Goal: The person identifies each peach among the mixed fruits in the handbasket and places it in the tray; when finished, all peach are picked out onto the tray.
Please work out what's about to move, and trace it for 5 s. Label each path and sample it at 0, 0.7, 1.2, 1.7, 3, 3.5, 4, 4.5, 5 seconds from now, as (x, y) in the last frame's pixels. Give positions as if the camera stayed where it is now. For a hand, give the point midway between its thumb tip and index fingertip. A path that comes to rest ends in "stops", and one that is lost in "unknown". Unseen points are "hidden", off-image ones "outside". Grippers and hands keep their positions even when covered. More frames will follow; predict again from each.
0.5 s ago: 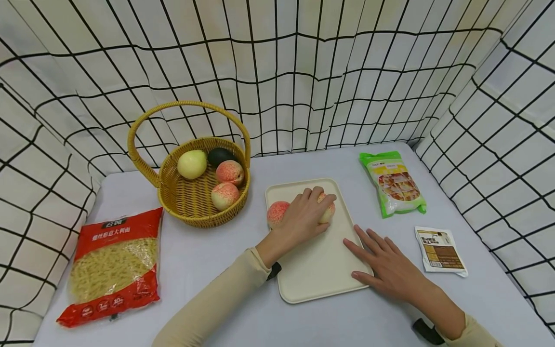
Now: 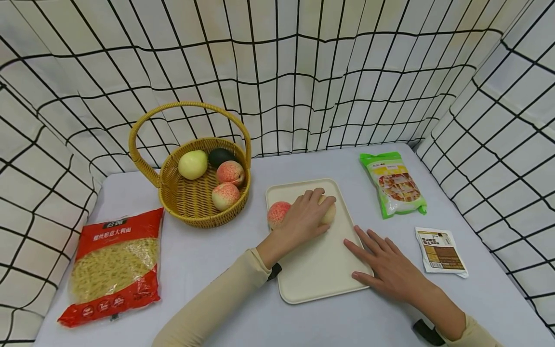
left hand: (320, 212) (319, 213) (318, 203) (304, 187) (225, 179) (218, 186) (219, 185) (220, 190) (220, 190)

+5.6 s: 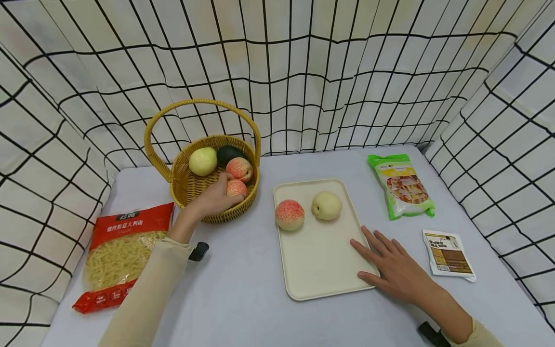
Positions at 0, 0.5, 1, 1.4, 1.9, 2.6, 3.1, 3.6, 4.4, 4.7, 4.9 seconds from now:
large pink and yellow peach: (235, 191) (235, 191) (234, 188) (230, 184) (228, 180) (232, 176) (234, 175) (242, 178) (250, 183) (253, 185) (256, 186)
left hand: (228, 186) (228, 187) (228, 185) (226, 182) (224, 177) (229, 174) (231, 173) (238, 176) (246, 180) (249, 183) (252, 184)

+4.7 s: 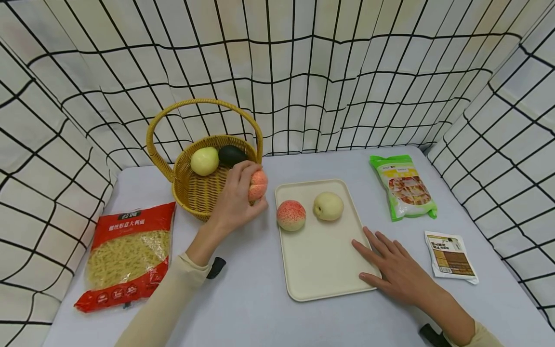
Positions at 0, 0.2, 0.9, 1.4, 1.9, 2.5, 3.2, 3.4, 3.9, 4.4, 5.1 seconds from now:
large pink and yellow peach: (255, 185) (258, 186) (269, 190) (276, 196) (284, 202) (290, 208) (295, 214) (297, 218) (302, 224) (304, 229) (309, 237)
left hand: (251, 183) (254, 184) (266, 190) (273, 194) (281, 201) (286, 206) (291, 215) (293, 218) (298, 225) (301, 231) (307, 239)

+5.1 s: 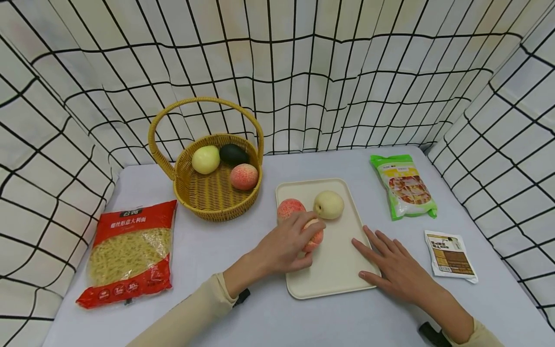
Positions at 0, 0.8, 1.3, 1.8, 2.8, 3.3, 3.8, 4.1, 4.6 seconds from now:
large pink and yellow peach: (310, 235) (309, 246) (308, 249) (317, 267) stops
left hand: (307, 237) (305, 246) (308, 252) (317, 259) (314, 250) (310, 243) (295, 224) (283, 210) (268, 196)

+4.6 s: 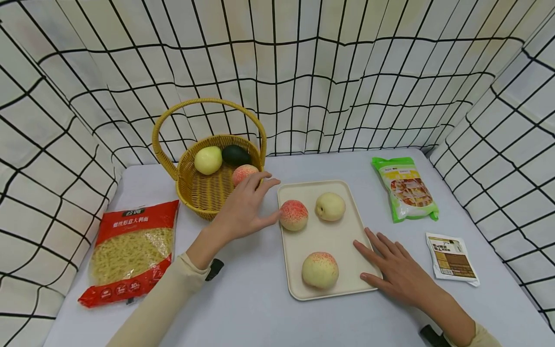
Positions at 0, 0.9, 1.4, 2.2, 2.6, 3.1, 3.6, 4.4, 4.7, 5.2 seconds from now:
left hand: (270, 197) (256, 185) (248, 178) (241, 176) (241, 176) (244, 177) (244, 177) (238, 178) stops

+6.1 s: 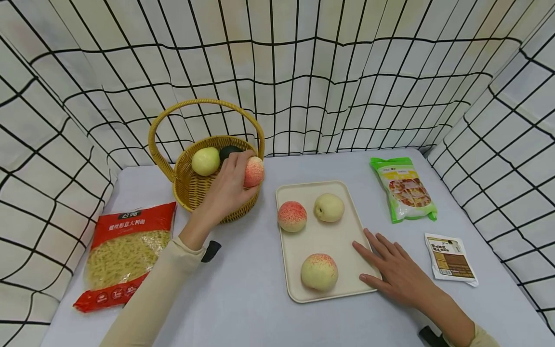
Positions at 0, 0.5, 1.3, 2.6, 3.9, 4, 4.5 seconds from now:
red blushed peach: (251, 172) (263, 173) (288, 182) (331, 218) (344, 235) (343, 235) (339, 237)
left hand: (246, 171) (257, 173) (281, 182) (323, 218) (338, 234) stops

